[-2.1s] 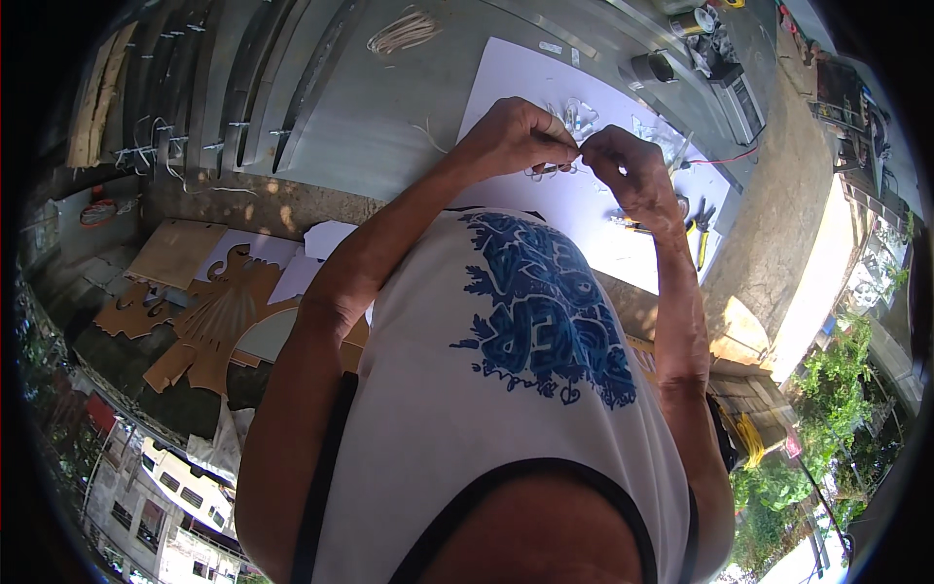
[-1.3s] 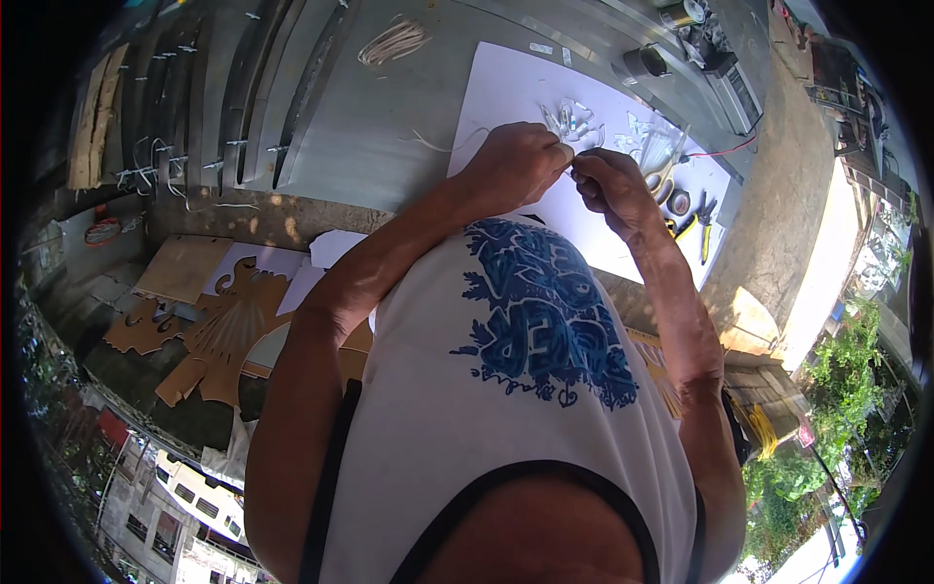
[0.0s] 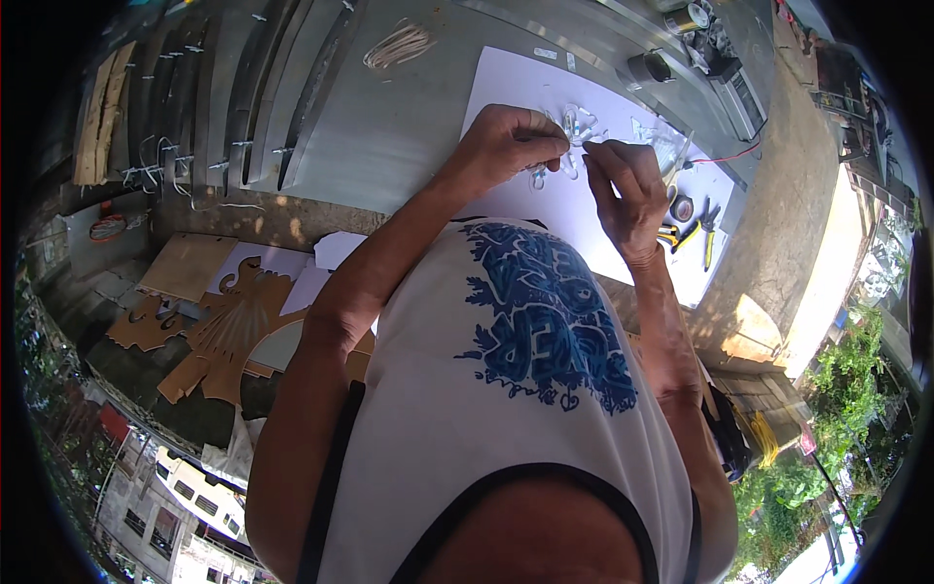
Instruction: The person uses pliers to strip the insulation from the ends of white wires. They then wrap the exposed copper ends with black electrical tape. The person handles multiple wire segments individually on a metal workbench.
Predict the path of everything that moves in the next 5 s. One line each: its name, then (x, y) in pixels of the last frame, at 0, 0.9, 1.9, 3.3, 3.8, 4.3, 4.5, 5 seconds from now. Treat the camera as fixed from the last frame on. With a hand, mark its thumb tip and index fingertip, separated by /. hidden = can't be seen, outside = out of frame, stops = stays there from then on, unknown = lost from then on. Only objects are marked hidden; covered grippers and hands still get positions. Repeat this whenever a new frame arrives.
left hand: (563, 149)/(569, 148) (568, 169)/(573, 166) (562, 167)/(565, 158) (561, 174)/(565, 164) (557, 170)/(562, 160) (565, 170)/(568, 161) (558, 168)/(562, 160) (564, 175)/(568, 167)
right hand: (591, 162)/(591, 146) (589, 175)/(586, 158) (580, 182)/(587, 162) (578, 182)/(574, 177) (575, 185)/(584, 165) (587, 169)/(575, 177) (578, 179)/(586, 164) (581, 183)/(577, 177)

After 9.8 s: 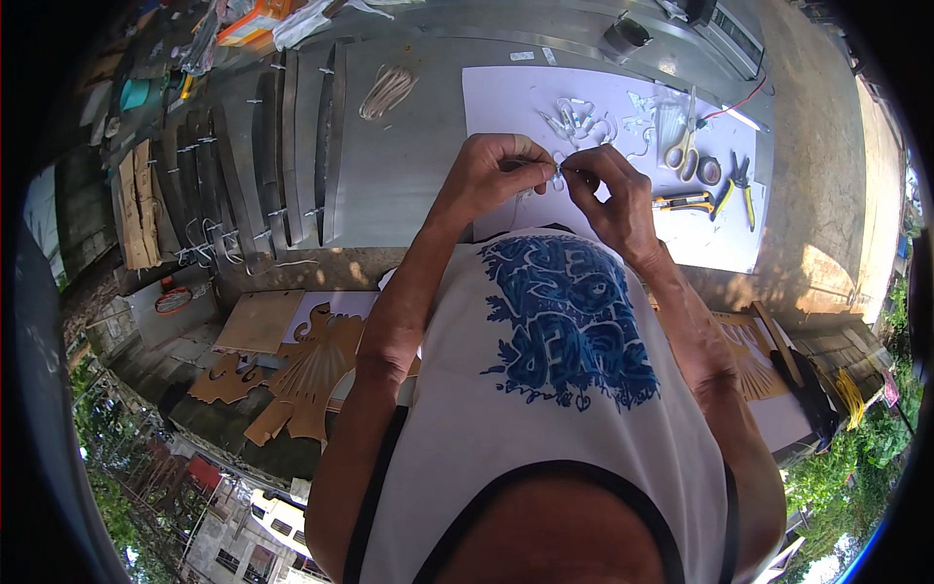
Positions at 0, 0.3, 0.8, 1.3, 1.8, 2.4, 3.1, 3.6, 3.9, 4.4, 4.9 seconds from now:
left hand: (549, 171)/(551, 169) (547, 171)/(552, 169) (552, 168)/(555, 168) (552, 178)/(555, 175) (555, 170)/(559, 166) (551, 167)/(556, 166) (548, 154)/(552, 153) (540, 145)/(546, 147) (531, 140)/(537, 142) (533, 139)/(536, 136) (541, 142)/(531, 120)
right hand: (573, 176)/(572, 165) (574, 176)/(571, 165) (576, 169)/(575, 158) (570, 175)/(562, 166) (575, 165)/(570, 157) (574, 167)/(569, 157) (569, 154)/(564, 141) (563, 165)/(552, 143) (569, 167)/(544, 132) (564, 175)/(567, 152) (558, 172)/(557, 151)

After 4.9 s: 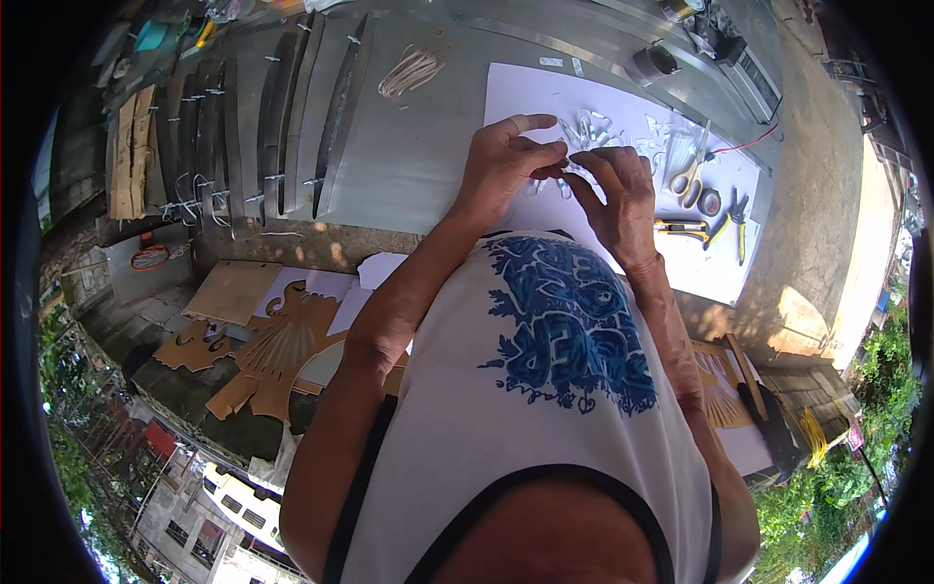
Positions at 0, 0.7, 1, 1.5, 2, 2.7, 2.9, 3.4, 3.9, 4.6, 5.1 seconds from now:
white wire bunch with small clear bulbs: (560, 174) (567, 169) (568, 172) (560, 168) (562, 170) (576, 169) (577, 172) (578, 177) (581, 177) (585, 177) (575, 180)
left hand: (565, 148)/(555, 125) (572, 163)/(577, 125) (573, 165)/(576, 151) (559, 151)/(560, 145) (568, 159)/(565, 153) (575, 169)/(575, 157) (577, 171)/(579, 159) (579, 173)/(582, 163) (580, 178)/(583, 166) (585, 184)/(591, 169) (571, 180)/(576, 172)
right hand: (575, 179)/(579, 158) (599, 170)/(599, 165) (599, 167)/(598, 158) (586, 189)/(585, 163) (589, 186)/(589, 178) (599, 174)/(596, 164) (601, 175)/(598, 165) (604, 178)/(598, 168) (603, 180)/(599, 171) (602, 179)/(603, 176) (598, 178)/(596, 173)

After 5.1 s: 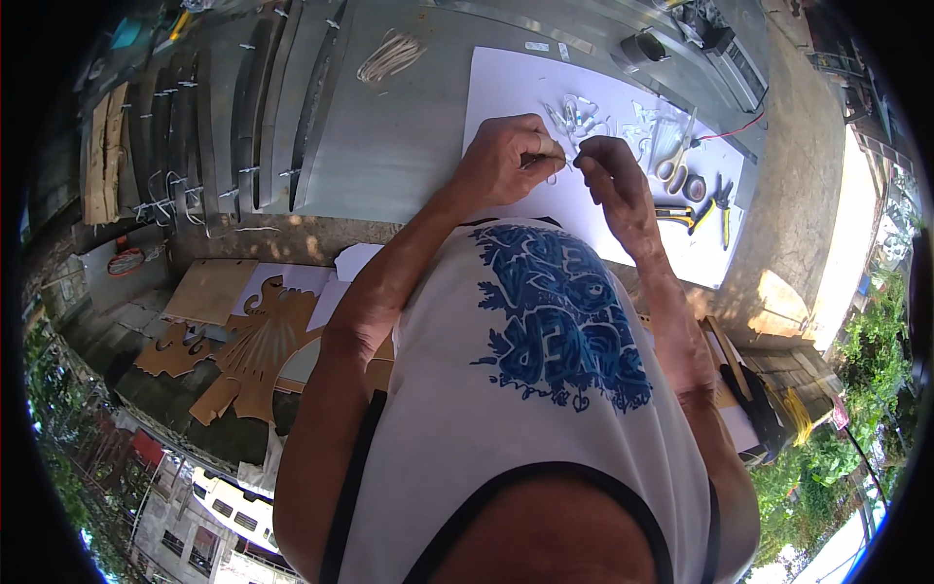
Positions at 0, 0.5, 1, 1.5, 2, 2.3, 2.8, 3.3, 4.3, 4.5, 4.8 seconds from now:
right hand: (586, 164)/(583, 159) (579, 181)/(574, 166) (578, 176)/(575, 179) (578, 184)/(576, 166) (574, 185)/(574, 173) (578, 165)/(566, 176) (574, 180)/(573, 172) (572, 180)/(577, 157) (573, 188)/(574, 174) (574, 177)/(574, 185) (564, 186)/(578, 168)

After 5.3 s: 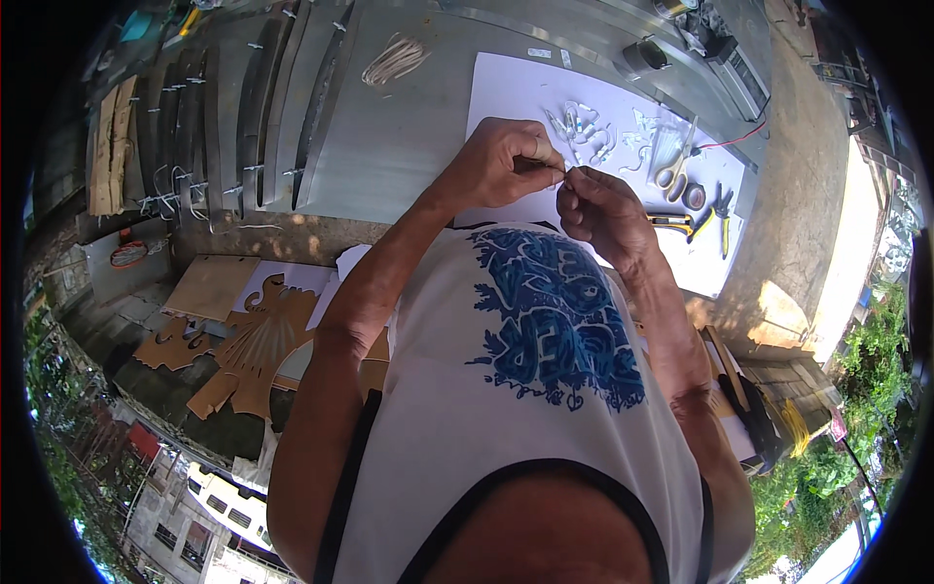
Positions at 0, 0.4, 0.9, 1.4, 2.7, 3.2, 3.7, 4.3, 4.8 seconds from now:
left hand: (553, 177)/(560, 170) (550, 180)/(555, 174) (547, 182)/(552, 176) (546, 178)/(551, 169) (550, 175)/(553, 166) (551, 172)/(553, 164) (553, 176)/(553, 168) (552, 166)/(556, 161) (556, 147)/(562, 146)
right hand: (581, 167)/(569, 184) (570, 187)/(575, 176) (564, 191)/(576, 176) (566, 183)/(565, 178) (576, 178)/(576, 167) (577, 167)/(570, 158) (571, 170)/(568, 164) (577, 166)/(573, 156) (577, 161)/(573, 142)

